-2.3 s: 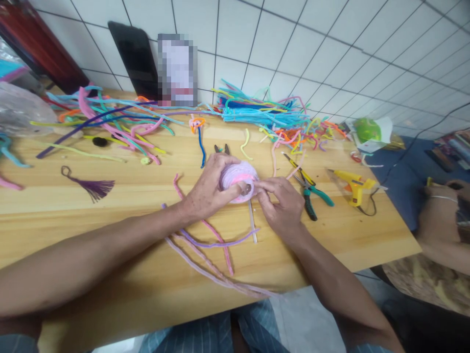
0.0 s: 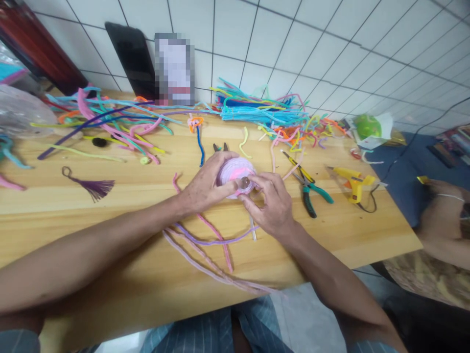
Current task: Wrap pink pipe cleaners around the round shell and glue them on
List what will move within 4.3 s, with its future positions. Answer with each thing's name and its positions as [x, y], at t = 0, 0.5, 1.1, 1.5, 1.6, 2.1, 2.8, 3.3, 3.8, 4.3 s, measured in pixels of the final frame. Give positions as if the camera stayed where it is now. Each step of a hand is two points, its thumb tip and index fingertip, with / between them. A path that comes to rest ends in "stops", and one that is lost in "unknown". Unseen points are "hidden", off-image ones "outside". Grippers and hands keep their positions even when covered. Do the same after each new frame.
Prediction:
yellow hot glue gun: [355, 181] [355, 181] [355, 181] [355, 181] [355, 181] [357, 179] [315, 172] [288, 193] [284, 197] [280, 198]
right hand: [243, 193]/[246, 177] [247, 191]/[250, 174] [259, 183]/[267, 167] [300, 181]/[302, 176] [332, 186]/[338, 181] [341, 186]/[352, 191] [295, 188]/[293, 180] [277, 202]/[277, 198] [274, 202]/[274, 198] [273, 202]/[271, 200]

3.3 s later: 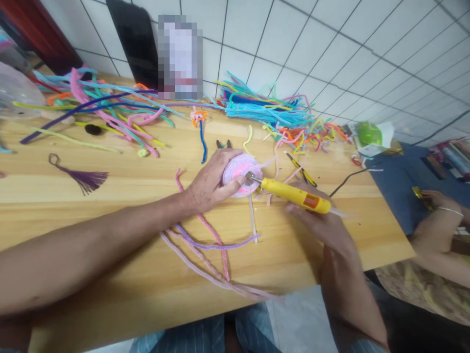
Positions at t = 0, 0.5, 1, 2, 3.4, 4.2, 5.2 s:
yellow hot glue gun: [295, 196] [292, 200] [287, 201] [288, 199] stops

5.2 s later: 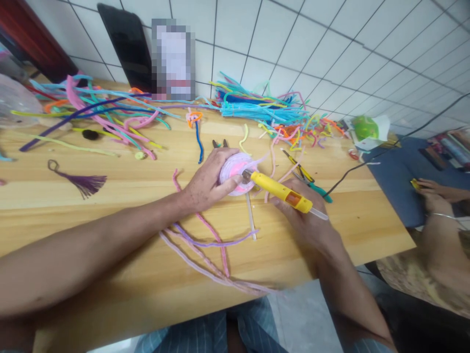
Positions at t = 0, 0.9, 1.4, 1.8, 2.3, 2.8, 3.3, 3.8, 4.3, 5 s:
yellow hot glue gun: [281, 192] [280, 192] [341, 173] [345, 179] [349, 185] stops
right hand: [274, 198]/[273, 199] [275, 198]/[275, 200] [319, 180]/[318, 180] unknown

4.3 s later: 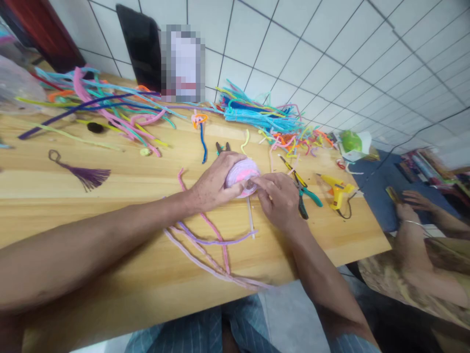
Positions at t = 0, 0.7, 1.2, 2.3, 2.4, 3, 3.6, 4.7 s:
left hand: [243, 184]/[248, 161] [244, 177]/[247, 160] [244, 176]/[245, 160] [245, 187]/[246, 161] [245, 187]/[247, 161] [247, 188]/[247, 161] [247, 186]/[247, 161] [248, 175]/[242, 161]
right hand: [261, 184]/[250, 180] [247, 189]/[250, 179] [251, 188]/[250, 178] [258, 185]/[250, 178] [260, 183]/[250, 178] [264, 182]/[252, 178] [262, 184]/[250, 179] [258, 185]/[250, 178]

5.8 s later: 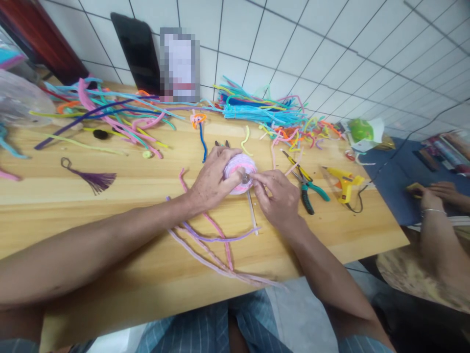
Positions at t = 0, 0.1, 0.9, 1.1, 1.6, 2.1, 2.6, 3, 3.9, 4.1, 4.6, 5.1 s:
left hand: [242, 170]/[242, 154] [241, 169]/[244, 156] [236, 162]/[243, 155] [234, 161]/[242, 156] [222, 140]/[229, 155] [229, 132]/[220, 151] [213, 121]/[213, 126] [220, 126]/[214, 126] [221, 126]/[216, 127] [225, 126]/[219, 127] [223, 126]/[220, 127] [234, 153]/[239, 143]
right hand: [258, 180]/[247, 176] [258, 180]/[248, 176] [244, 188]/[247, 175] [236, 191]/[248, 174] stops

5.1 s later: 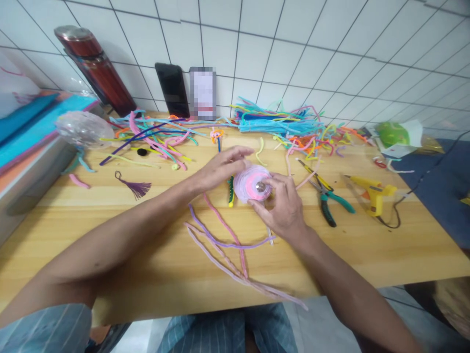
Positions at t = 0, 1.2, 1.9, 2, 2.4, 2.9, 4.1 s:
left hand: [247, 164]/[252, 155] [256, 178]/[259, 165] [255, 181]/[252, 165] [255, 181]/[252, 165] [255, 181]/[251, 167] [256, 184]/[257, 166] [256, 181]/[256, 164]
right hand: [251, 198]/[261, 182] [254, 196]/[261, 181] [272, 189]/[265, 184] [274, 189]/[265, 184] [274, 189]/[265, 187] [273, 190]/[263, 188] [270, 187]/[262, 186]

